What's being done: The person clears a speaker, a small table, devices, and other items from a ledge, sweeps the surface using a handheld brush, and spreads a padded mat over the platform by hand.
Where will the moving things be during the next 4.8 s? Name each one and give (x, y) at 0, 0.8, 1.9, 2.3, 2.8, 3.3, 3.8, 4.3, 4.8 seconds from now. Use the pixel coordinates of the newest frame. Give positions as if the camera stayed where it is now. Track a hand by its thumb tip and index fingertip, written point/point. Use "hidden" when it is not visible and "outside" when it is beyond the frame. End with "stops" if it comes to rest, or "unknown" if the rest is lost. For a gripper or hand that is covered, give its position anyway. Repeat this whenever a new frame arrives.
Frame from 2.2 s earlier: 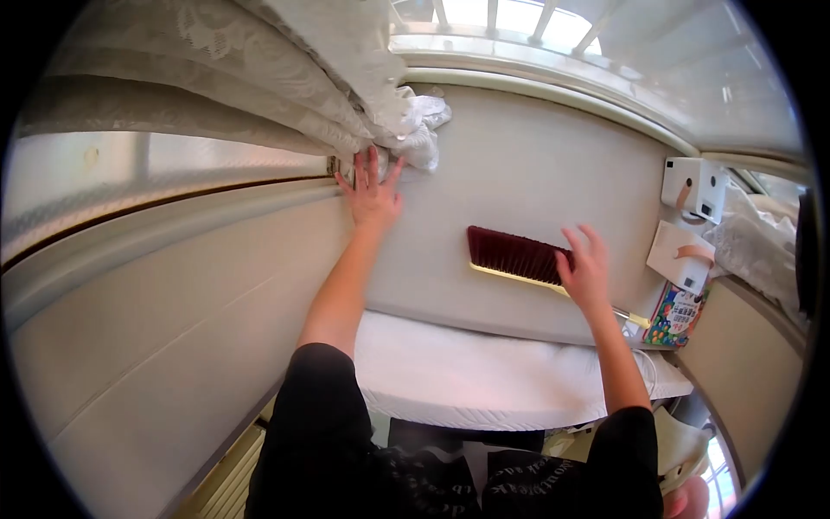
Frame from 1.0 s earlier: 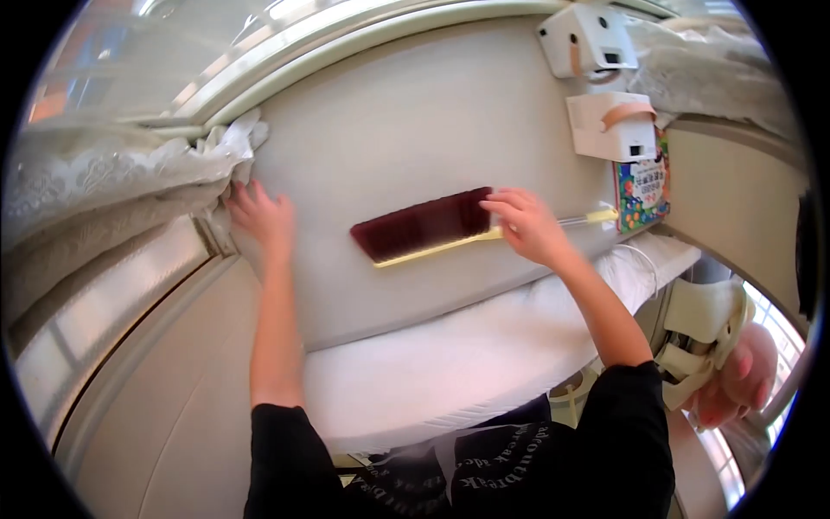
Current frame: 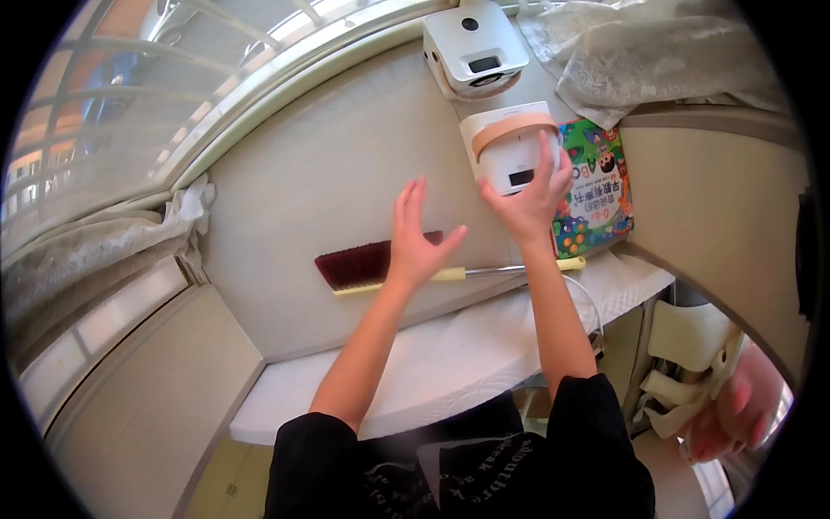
white boxy device with tan strap: (512, 147) (405, 179) (200, 242) (195, 251) (202, 245) (202, 247) (201, 262) (183, 270) (182, 270)
white boxy device with round black button: (475, 49) (475, 49) (239, 198) (248, 198) (243, 206) (251, 194) (246, 201) (231, 246) (232, 255)
left hand: (462, 232)/(419, 177) (429, 217)/(353, 155) (207, 241)/(164, 260) (208, 281)/(156, 256) (210, 275)/(172, 228) (212, 274)/(172, 230) (220, 283)/(173, 255) (202, 277)/(160, 267) (205, 289)/(163, 268)
right hand: (486, 181)/(546, 132) (441, 197)/(466, 106) (232, 246)/(212, 198) (234, 250)/(221, 201) (240, 250)/(198, 210) (220, 234)/(212, 179) (247, 237)/(196, 210) (212, 280)/(200, 241) (236, 286)/(184, 261)

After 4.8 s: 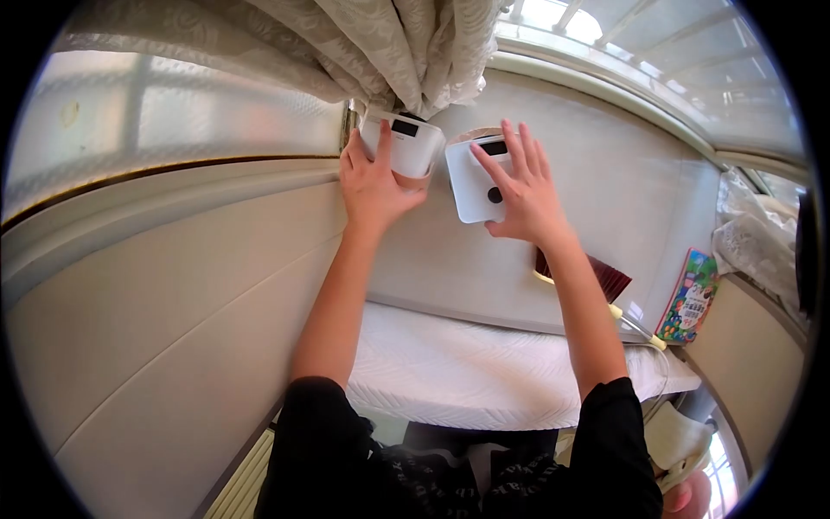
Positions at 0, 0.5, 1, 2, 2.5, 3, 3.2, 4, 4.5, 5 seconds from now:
white boxy device with tan strap: (403, 144) (389, 122) (384, 129) (367, 128) (375, 166) (379, 212) (383, 212) (389, 219) stops
white boxy device with round black button: (485, 178) (484, 178) (405, 218) (396, 214) (393, 241) (388, 272) (386, 270) (383, 272) (381, 285) (385, 275)
left hand: (421, 187)/(386, 120) (416, 153)/(375, 98) (378, 189)/(367, 168) (413, 236)/(380, 183) (407, 264)/(367, 208) (408, 297)/(361, 240) (410, 299)/(360, 239) (409, 300)/(358, 240) (376, 318)/(345, 264) (366, 303)/(365, 293)
right hand: (495, 218)/(473, 145) (480, 213)/(463, 146) (397, 253)/(385, 198) (382, 159)/(360, 104) (392, 201)/(368, 145) (389, 243)/(383, 176) (392, 245)/(407, 177) (426, 217)/(442, 195) (404, 299)/(400, 291) (398, 323)/(384, 313)

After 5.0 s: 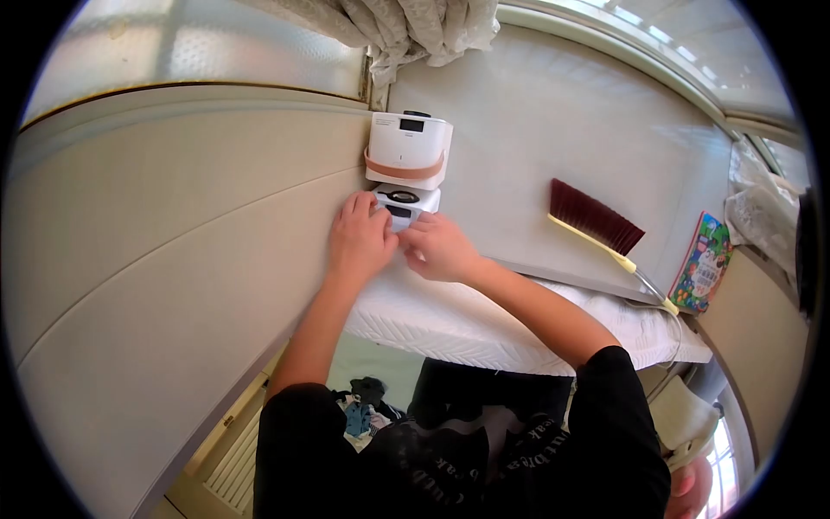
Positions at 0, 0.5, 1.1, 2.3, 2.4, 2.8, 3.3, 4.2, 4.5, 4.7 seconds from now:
yellow hand brush with maroon bristles: (603, 231) (603, 231) (603, 231) (603, 231) (603, 231) (603, 229) (635, 143) (704, 188) (639, 297) (717, 202)
left hand: (385, 229)/(384, 219) (385, 279)/(379, 276) (427, 235)/(392, 183) (426, 239)/(414, 174) (426, 238)/(415, 173) (502, 234)/(506, 173) (507, 220)/(499, 155) (505, 220)/(503, 155) (509, 219)/(503, 155) (532, 209)/(516, 152)
right hand: (416, 251)/(402, 240) (411, 238)/(404, 216) (411, 132)/(415, 100) (415, 138)/(421, 126) (416, 142)/(426, 122) (609, 240)/(618, 219) (647, 187)/(660, 162) (703, 221)/(710, 216) (656, 312)/(654, 294) (714, 236)/(718, 229)

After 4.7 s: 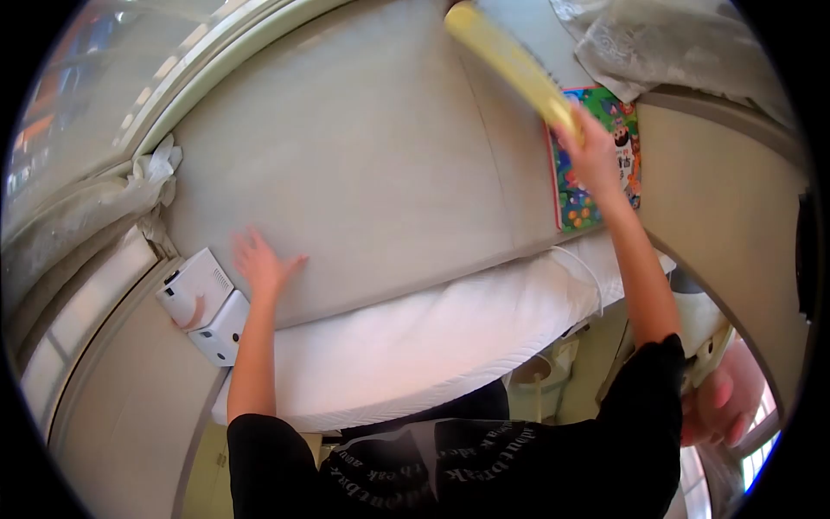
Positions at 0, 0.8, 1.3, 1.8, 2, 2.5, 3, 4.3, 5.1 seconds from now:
yellow hand brush with maroon bristles: (527, 75) (658, 150) (455, 62) (457, 69) (457, 71) (465, 74) (601, 200) (532, 272) (541, 223)
colorful children's ABC book: (599, 158) (599, 158) (577, 154) (572, 154) (557, 152) (588, 194) (651, 299) (684, 296) (690, 296)
left hand: (302, 260)/(249, 228) (531, 253)/(543, 218) (391, 189)/(374, 186) (391, 191)/(380, 196) (394, 197)/(387, 205) (391, 202)/(376, 191) (513, 225)/(500, 219) (424, 289)/(417, 284) (436, 261)/(431, 262)
right hand: (556, 127)/(564, 109) (660, 196)/(624, 170) (606, 188)/(636, 179) (601, 184)/(637, 182) (588, 190)/(620, 189) (626, 246)/(626, 225) (650, 370)/(657, 353) (664, 373)/(676, 357) (669, 371)/(682, 356)

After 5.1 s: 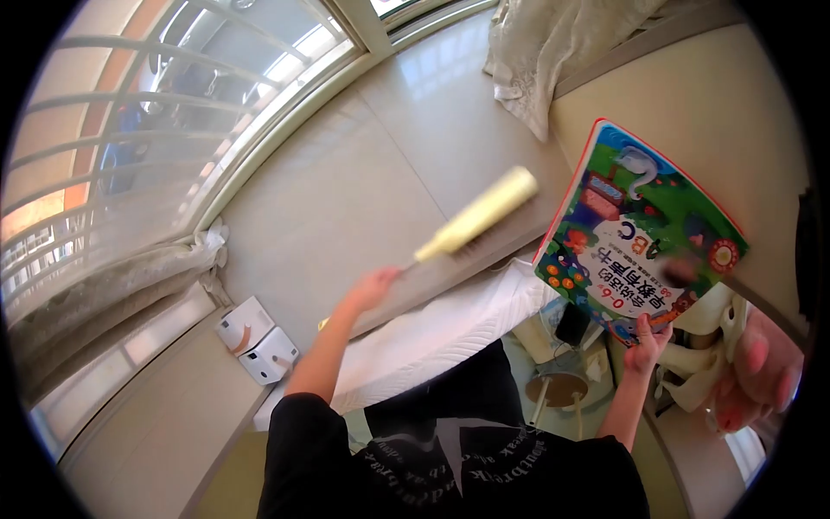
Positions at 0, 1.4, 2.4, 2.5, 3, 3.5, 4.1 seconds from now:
yellow hand brush with maroon bristles: (467, 224) (421, 117) (422, 112) (423, 111) (423, 112) (418, 128) (420, 111)
colorful children's ABC book: (635, 236) (498, 184) stops
beige satin curtain with lace layer: (558, 45) outside outside outside outside (558, 0) (597, 52)
left hand: (395, 270)/(398, 275) (400, 189)/(396, 202) stops
right hand: (642, 317)/(658, 300) outside outside outside outside outside (672, 37)/(635, 20)

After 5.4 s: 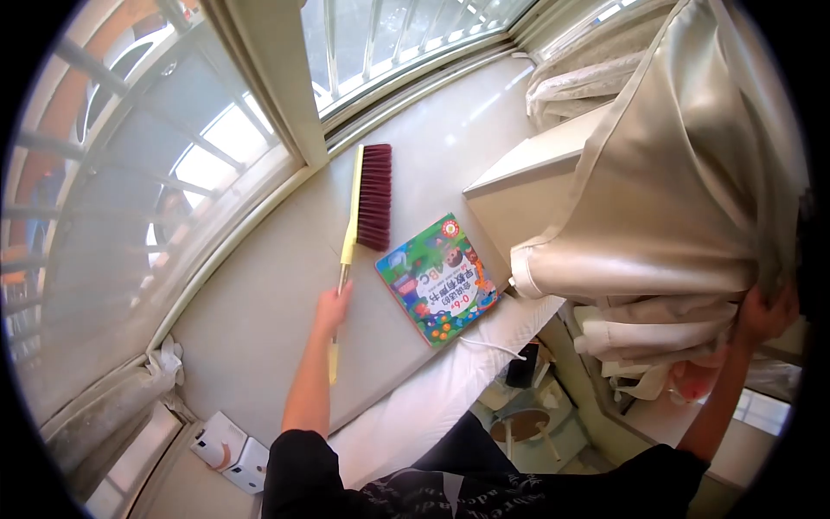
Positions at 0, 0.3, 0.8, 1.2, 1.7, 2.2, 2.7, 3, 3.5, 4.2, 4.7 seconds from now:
yellow hand brush with maroon bristles: (366, 210) (457, 93) (499, 88) (491, 122) (449, 158) (504, 76) (494, 121) (444, 190) (360, 216) (280, 290) (337, 303)
beige satin curtain with lace layer: (668, 195) (669, 203) (664, 214) (665, 228) (662, 223) (657, 226) (655, 223) (648, 208) (661, 234) (519, 168) (477, 98)
left hand: (349, 286)/(346, 300) (417, 179)/(407, 170) (462, 121)/(447, 123) (433, 145)/(423, 149) (349, 194)/(350, 195) (451, 117)/(440, 118) (419, 160)/(413, 161) (357, 278)/(348, 284) (301, 336)/(300, 344) (286, 438)/(303, 442) (315, 444)/(330, 449)
right hand: (771, 276)/(789, 271) (771, 283)/(790, 290) (772, 314)/(789, 327) (775, 328)/(788, 344) (760, 342)/(777, 348) (772, 329)/(785, 341) (772, 310)/(787, 315) (765, 274)/(782, 269) (767, 265)/(787, 249) (584, 129)/(622, 105) (453, 262)/(462, 236)

